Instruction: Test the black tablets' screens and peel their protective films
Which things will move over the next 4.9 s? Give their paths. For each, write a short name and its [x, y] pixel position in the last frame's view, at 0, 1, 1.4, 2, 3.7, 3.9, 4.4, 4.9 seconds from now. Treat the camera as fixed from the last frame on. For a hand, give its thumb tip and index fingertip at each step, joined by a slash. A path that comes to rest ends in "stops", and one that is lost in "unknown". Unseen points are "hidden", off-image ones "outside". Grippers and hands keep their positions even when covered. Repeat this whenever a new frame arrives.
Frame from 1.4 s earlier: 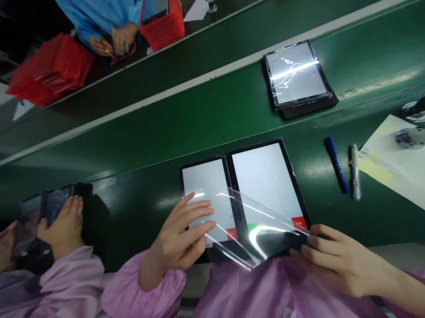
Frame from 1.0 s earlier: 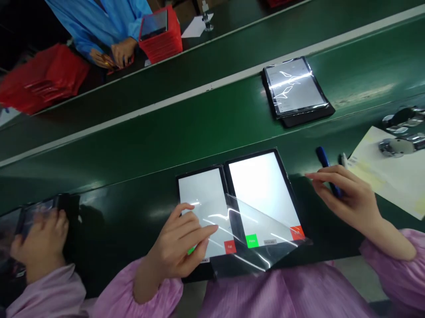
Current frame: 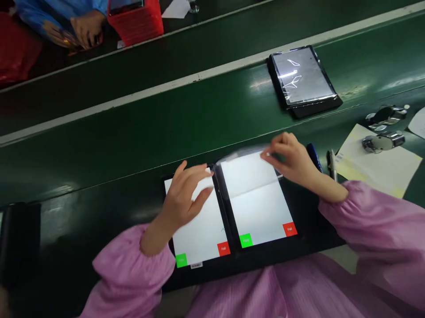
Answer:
clear protective film with small label: [247, 168] [252, 135] [250, 141] [244, 139] [255, 138] [256, 135] [273, 192] [273, 192]
clear protective film with small label: [199, 221] [199, 221] [199, 221] [199, 221] [219, 211] [214, 230] [203, 271] [159, 263]
left hand: [217, 194]/[217, 182] [280, 225]/[266, 233] [266, 241]/[261, 242] [177, 222]/[159, 207] [213, 176]/[212, 178] [217, 243]/[226, 243] outside [107, 298]/[120, 304]
right hand: [264, 158]/[263, 162] [265, 129]/[270, 129] [264, 131]/[271, 133] [264, 130]/[268, 134] [268, 130]/[271, 131] [274, 127]/[277, 128] unknown

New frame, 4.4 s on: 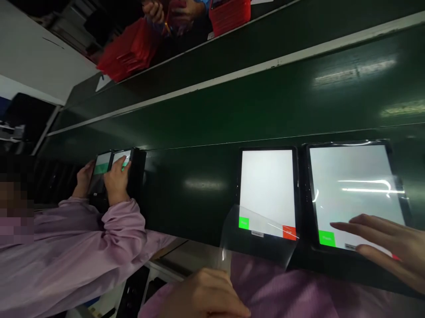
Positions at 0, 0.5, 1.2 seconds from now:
clear protective film with small label: [258, 240] [232, 216] [260, 155]
left hand: [234, 306]/outside [190, 224]/[200, 231] [229, 153]/[237, 141]

